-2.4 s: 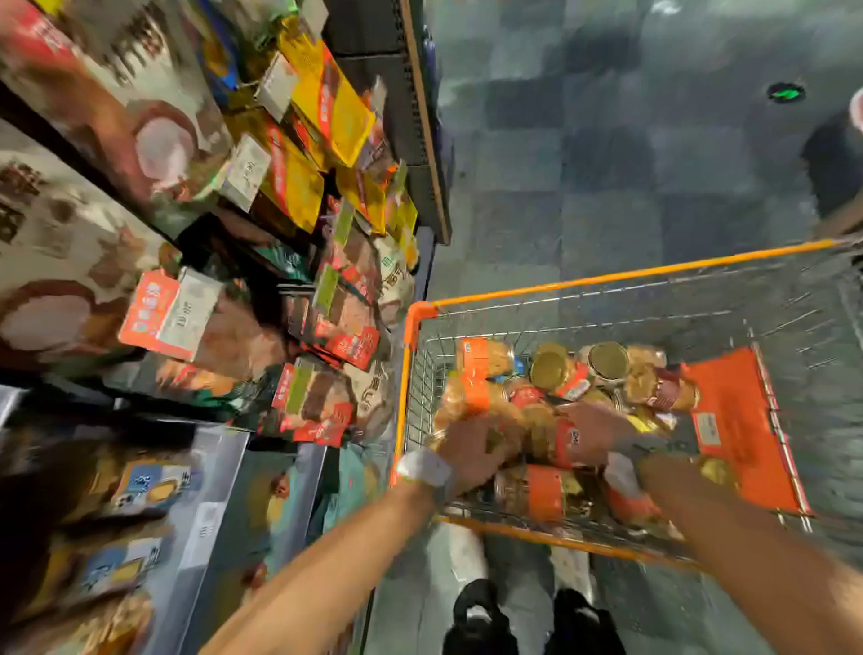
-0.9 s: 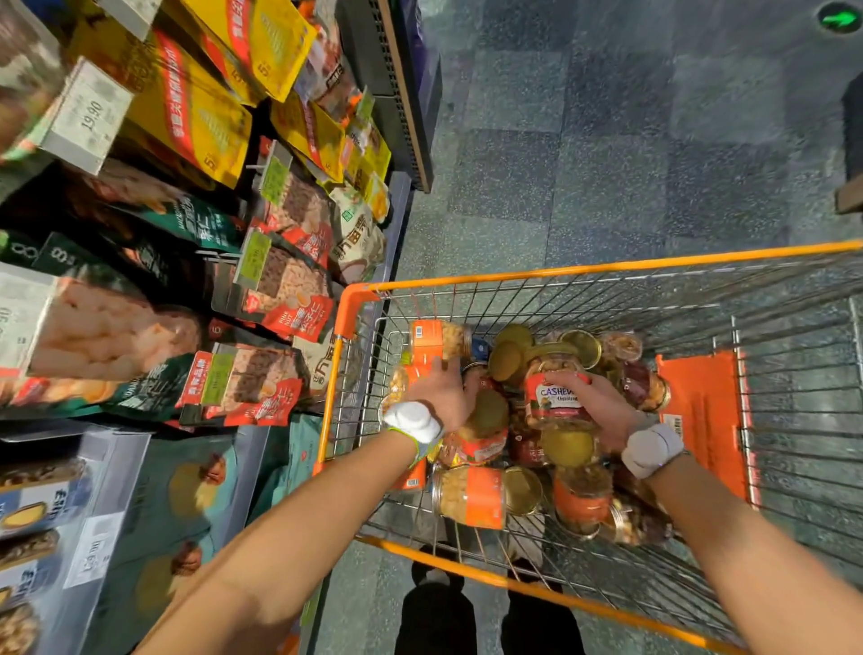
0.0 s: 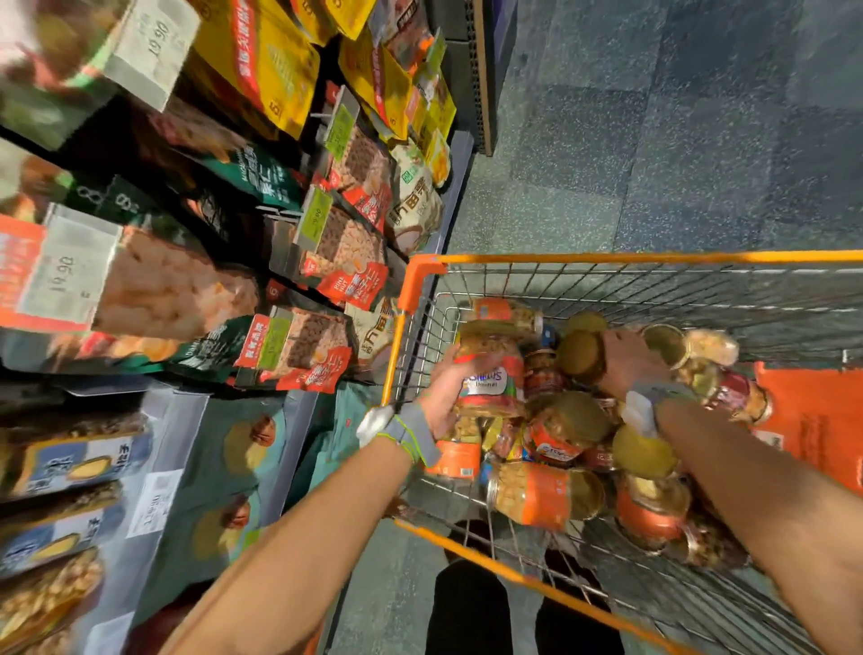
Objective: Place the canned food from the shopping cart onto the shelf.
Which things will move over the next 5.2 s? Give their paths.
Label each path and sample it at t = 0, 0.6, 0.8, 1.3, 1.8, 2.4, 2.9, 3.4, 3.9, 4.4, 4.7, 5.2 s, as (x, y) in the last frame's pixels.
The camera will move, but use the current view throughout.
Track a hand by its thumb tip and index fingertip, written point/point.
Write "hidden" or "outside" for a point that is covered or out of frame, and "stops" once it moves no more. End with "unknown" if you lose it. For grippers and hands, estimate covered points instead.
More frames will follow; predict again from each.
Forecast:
red-label cashew jar with gold lid: (489, 369) (455, 364) (367, 390) hidden hidden hidden hidden hidden hidden hidden hidden hidden
red-label cashew jar with gold lid: (584, 351) (571, 351) (515, 372) hidden hidden hidden hidden hidden hidden hidden hidden hidden
left hand: (509, 359)/(491, 352) (460, 357)/(466, 329) (396, 432)/(357, 322) unknown
right hand: (587, 379)/(607, 341) (539, 370)/(560, 339) (481, 383)/(508, 310) unknown

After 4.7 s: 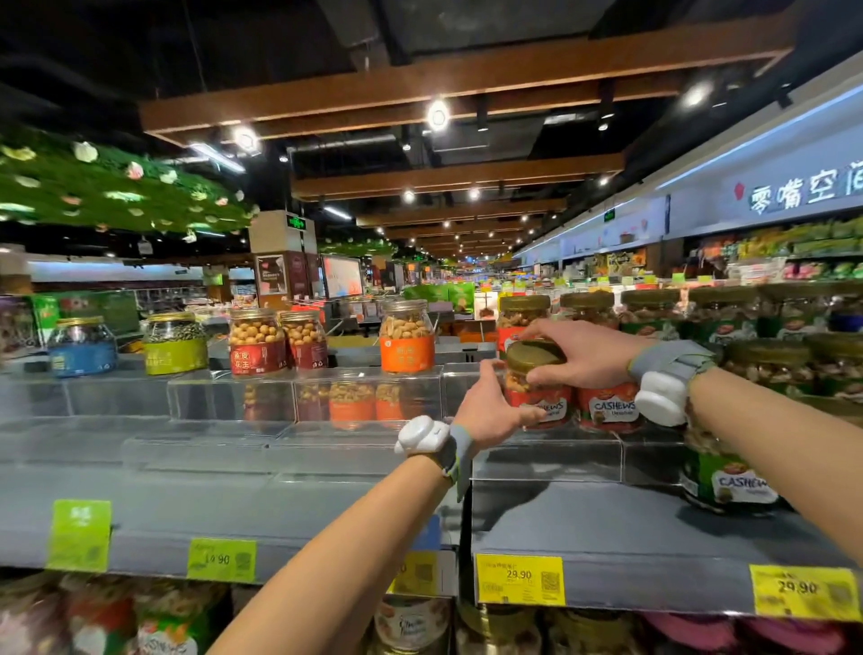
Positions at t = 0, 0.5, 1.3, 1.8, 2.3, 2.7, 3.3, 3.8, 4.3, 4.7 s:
red-label cashew jar with gold lid: (610, 400) (608, 391) (600, 389) (589, 376) stops
left hand: (550, 413)/(509, 371) (538, 415)/(509, 373) (537, 421)/(502, 374) (584, 448)/(582, 434) outside unknown
right hand: (525, 375)/(520, 335) (583, 379)/(569, 334) (590, 389)/(573, 335) (628, 441)/(615, 425) unknown

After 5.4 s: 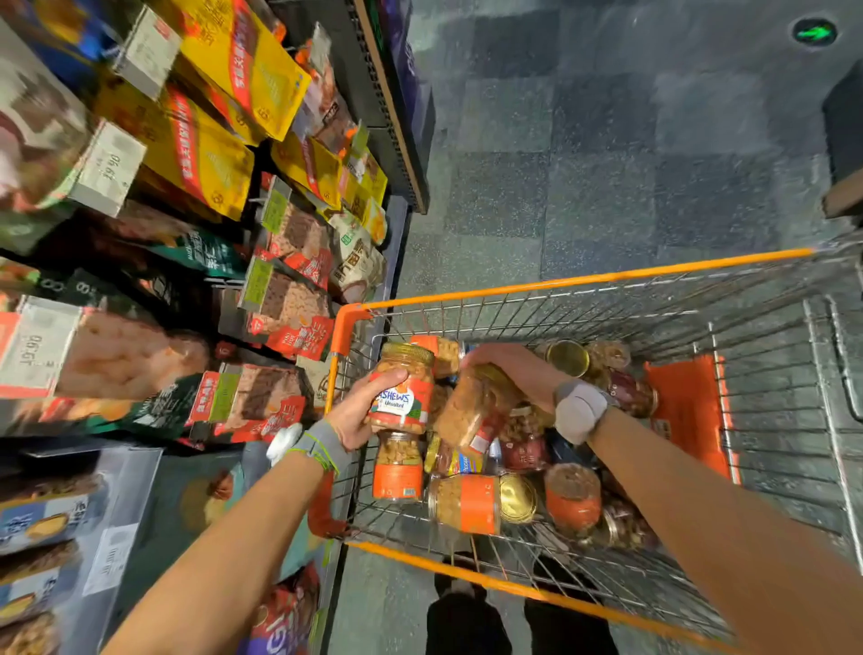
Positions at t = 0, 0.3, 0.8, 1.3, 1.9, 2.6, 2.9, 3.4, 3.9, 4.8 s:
red-label cashew jar with gold lid: (402, 388) (413, 411) (422, 409) (397, 357) outside hidden hidden hidden hidden hidden
red-label cashew jar with gold lid: (476, 408) (476, 419) (484, 414) (481, 366) outside hidden hidden hidden hidden hidden
left hand: (415, 376)/(414, 384) (425, 406)/(428, 406) (423, 393)/(447, 400) (395, 334)/(428, 358) outside unknown
right hand: (467, 356)/(463, 370) (464, 366)/(470, 386) (500, 361)/(491, 377) (467, 346)/(473, 353) outside unknown

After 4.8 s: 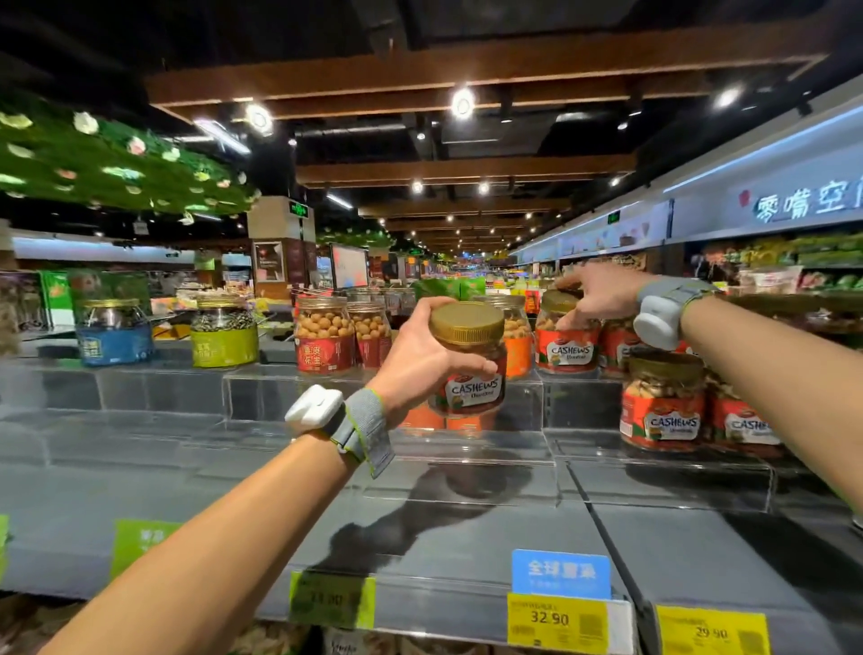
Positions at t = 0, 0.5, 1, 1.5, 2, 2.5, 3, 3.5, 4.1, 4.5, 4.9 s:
red-label cashew jar with gold lid: (662, 400) (662, 400) (662, 400) (662, 400) (662, 400) (660, 404) (670, 408) (799, 468) hidden hidden hidden
red-label cashew jar with gold lid: (467, 358) (489, 371) (524, 368) (599, 383) (591, 396) (593, 400) (604, 401) (685, 462) hidden hidden hidden
left hand: (493, 370)/(456, 305) (514, 382)/(477, 316) (546, 374)/(493, 321) (601, 429)/(548, 375) (587, 427)/(540, 391) (589, 430)/(544, 390) (587, 437)/(550, 398) outside unknown
right hand: (554, 324)/(558, 281) (552, 321)/(556, 292) (527, 302)/(516, 290) (587, 385)/(570, 322) (612, 348)/(610, 332) (667, 410)/(632, 345) (668, 414)/(640, 342) outside unknown

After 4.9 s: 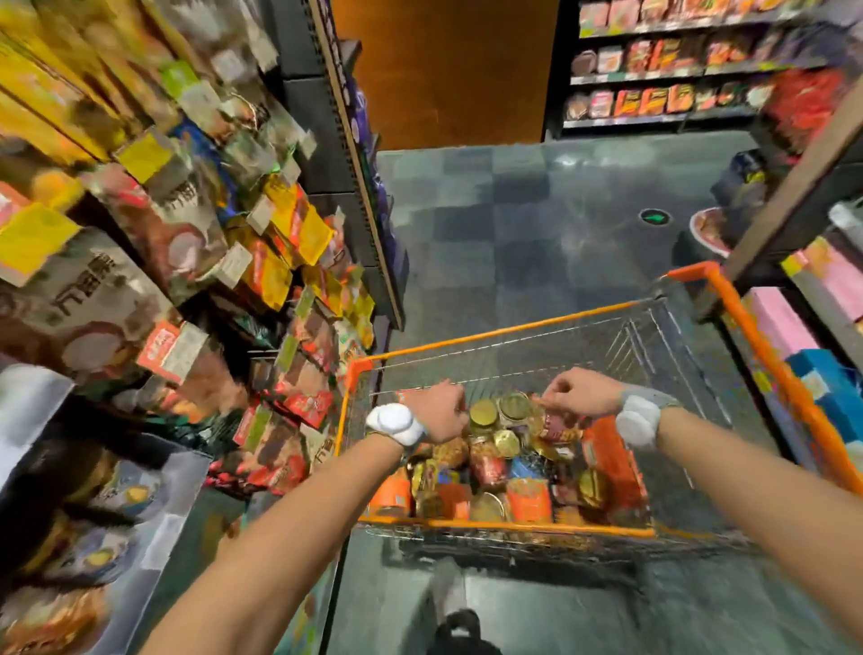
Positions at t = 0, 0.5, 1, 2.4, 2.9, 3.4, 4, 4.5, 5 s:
nut jar with red label and gold lid: hidden hidden hidden hidden hidden (572, 481) (571, 482) (537, 429) (442, 416)
left hand: (471, 417)/(461, 412) (438, 409)/(432, 414) (463, 448)/(449, 445) (400, 433)/(383, 421) (417, 438)/(402, 423) (520, 483)/(508, 471) (537, 468)/(534, 469) (544, 450)/(523, 425) (450, 423)/(451, 429)
right hand: (544, 401)/(550, 412) (516, 431)/(525, 444) (504, 443)/(504, 448) (456, 424)/(456, 418) (495, 433)/(502, 443) (575, 484)/(579, 474) (558, 493)/(573, 467) (547, 392)/(558, 421) (485, 491)/(483, 485)

